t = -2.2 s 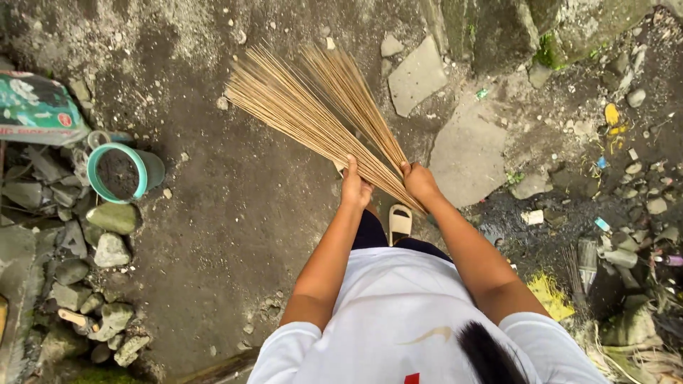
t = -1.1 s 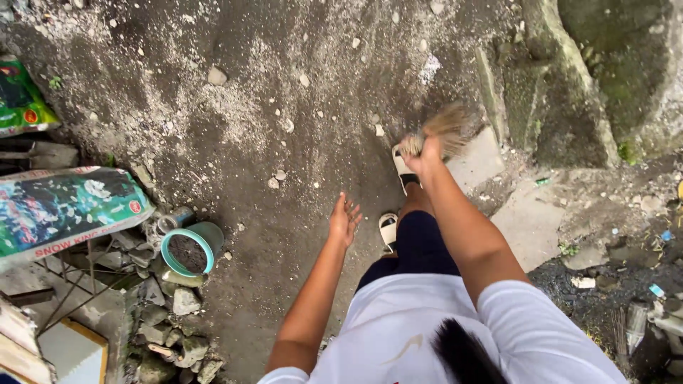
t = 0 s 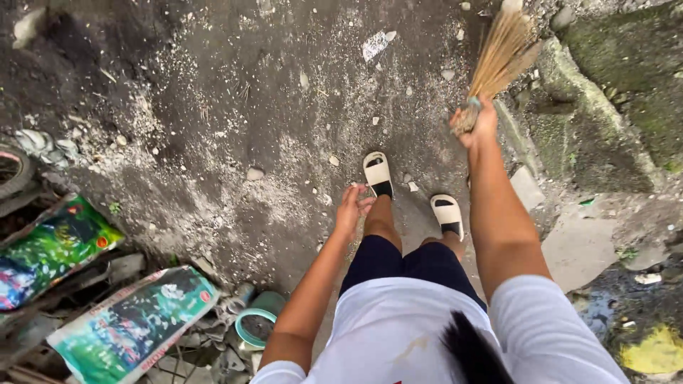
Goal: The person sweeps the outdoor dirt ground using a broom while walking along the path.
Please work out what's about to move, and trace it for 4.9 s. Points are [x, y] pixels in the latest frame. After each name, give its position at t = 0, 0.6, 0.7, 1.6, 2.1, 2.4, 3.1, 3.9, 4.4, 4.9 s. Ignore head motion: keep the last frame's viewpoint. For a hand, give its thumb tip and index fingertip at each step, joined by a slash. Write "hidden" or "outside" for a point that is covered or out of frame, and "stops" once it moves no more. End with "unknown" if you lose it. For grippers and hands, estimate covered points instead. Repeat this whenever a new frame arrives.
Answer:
stick broom: [493, 69] [409, 115] [374, 76] outside outside outside outside outside outside outside
crumpled silvery wrapper: [375, 45] [375, 45] [369, 43] outside outside outside outside outside outside hidden
left hand: [353, 187]/[361, 186] [340, 162]/[350, 166] [335, 160]/[345, 163] [326, 54]/[340, 55] [350, 15]/[364, 20] [359, 10]/[372, 17] outside outside outside outside
right hand: [485, 91]/[470, 97] [415, 118]/[404, 120] [391, 85]/[382, 90] outside/[412, 3] outside outside outside outside outside outside

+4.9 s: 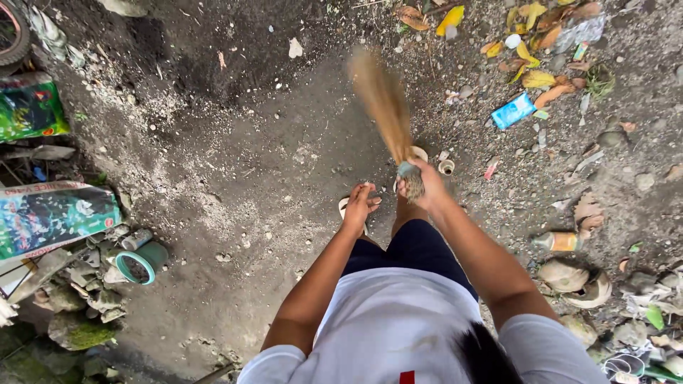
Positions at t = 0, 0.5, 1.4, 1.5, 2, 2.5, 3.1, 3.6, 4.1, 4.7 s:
stick broom: [388, 119] [467, 44] [302, 66] [339, 16] outside outside outside outside outside outside
pile of yellow and brown leaves: [534, 48] [546, 34] outside stops
left hand: [366, 185]/[373, 185] [365, 171]/[371, 171] [323, 107]/[330, 111] [310, 99]/[316, 104] [303, 77]/[311, 83] [299, 48]/[308, 55] outside outside outside outside
right hand: [411, 158]/[403, 167] [452, 97]/[439, 108] [342, 84]/[340, 93] [379, 29]/[376, 36] [362, 9]/[359, 22] outside outside outside outside outside

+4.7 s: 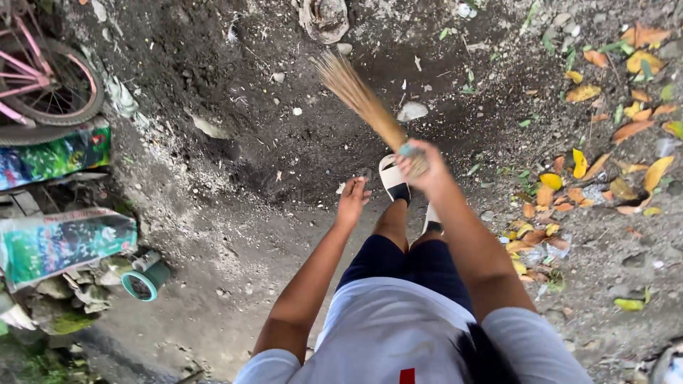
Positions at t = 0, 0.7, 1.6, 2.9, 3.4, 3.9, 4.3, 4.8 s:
stick broom: [370, 109] [434, 74] outside outside outside outside outside [657, 84]
pile of yellow and brown leaves: [576, 187] [576, 187] [576, 187] [576, 187] [576, 187] [576, 187] [637, 145] [632, 147]
left hand: [360, 181]/[365, 180] [397, 145]/[400, 147] [439, 101]/[439, 105] [414, 118]/[414, 121] [463, 91]/[461, 95] [469, 92]/[466, 95] [489, 90]/[484, 94] [534, 78]/[526, 84]
right hand: [412, 139]/[400, 148] [462, 113]/[447, 125] [578, 1]/[553, 12] outside outside/[523, 7] [561, 58]/[542, 70] [657, 91]/[639, 85] [657, 124]/[641, 124]

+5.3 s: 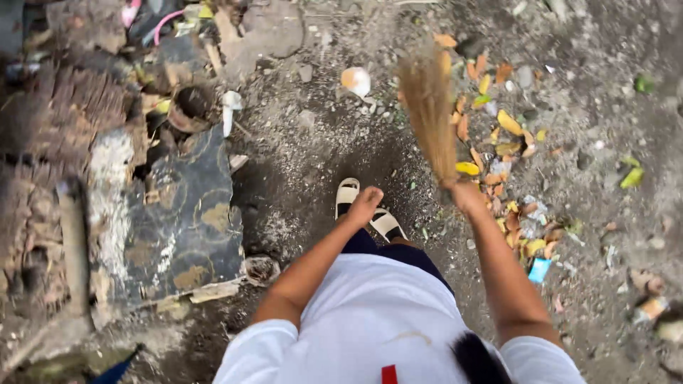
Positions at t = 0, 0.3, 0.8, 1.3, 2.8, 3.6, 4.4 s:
stick broom: [432, 123] [385, 140] [400, 178] [445, 212] [571, 228] [602, 290] [551, 357]
left hand: [380, 194]/[379, 192] [396, 177]/[389, 180] [397, 188]/[391, 193] [440, 212]/[442, 220] [540, 271]/[532, 265] [580, 323]/[572, 313] [508, 314]/[495, 299]
right hand: [443, 184]/[443, 189] [414, 222]/[423, 217] [416, 239]/[422, 241] [464, 295]/[468, 289] [554, 302]/[542, 309] [569, 378]/[555, 364] [537, 348]/[534, 343]

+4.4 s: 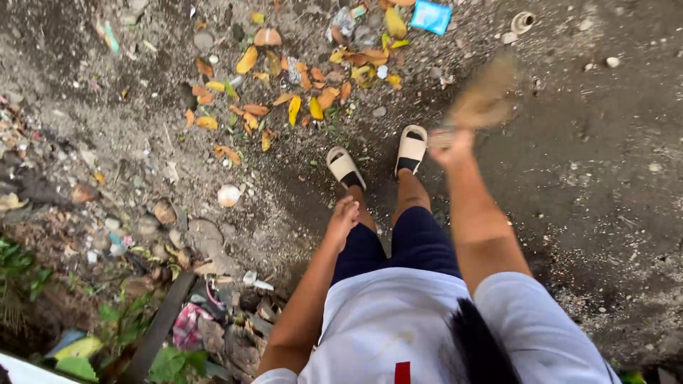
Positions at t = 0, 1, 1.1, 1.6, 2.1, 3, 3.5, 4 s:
stick broom: [475, 105] [372, 54] [394, 31] [419, 2] outside outside outside outside
blue plastic packet: [431, 16] outside outside outside stops
left hand: [356, 204]/[352, 198] [355, 132]/[356, 130] [357, 119]/[360, 117] [373, 99]/[372, 100] [439, 72]/[438, 71] outside outside outside
right hand: [456, 124]/[445, 129] [403, 92]/[396, 104] [445, 90]/[429, 103] [421, 54]/[421, 53] outside outside outside outside

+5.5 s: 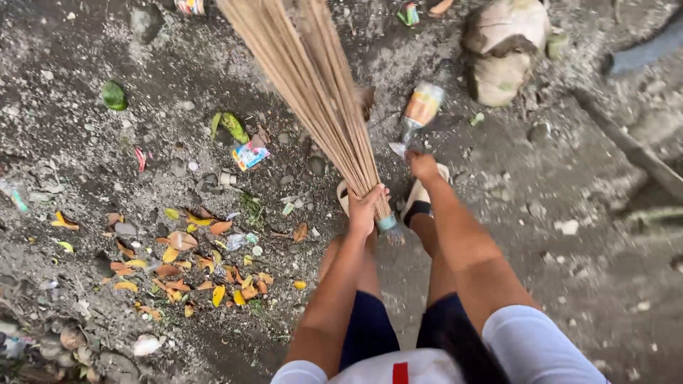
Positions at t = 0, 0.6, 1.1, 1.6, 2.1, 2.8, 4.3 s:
stick broom: [326, 107] [340, 98] [340, 101] [322, 128] [286, 117] outside outside
glass bottle with orange label: [423, 107] [426, 112] [429, 112] [409, 107] [443, 100] outside hidden
left hand: [380, 186]/[367, 177] [375, 159]/[361, 155] [378, 156]/[366, 154] [367, 192]/[362, 188] [344, 171]/[348, 174] outside outside
right hand: [409, 160]/[405, 159] [404, 141]/[413, 145] [399, 141]/[408, 143] [416, 123]/[415, 134] [466, 111]/[469, 123] outside outside

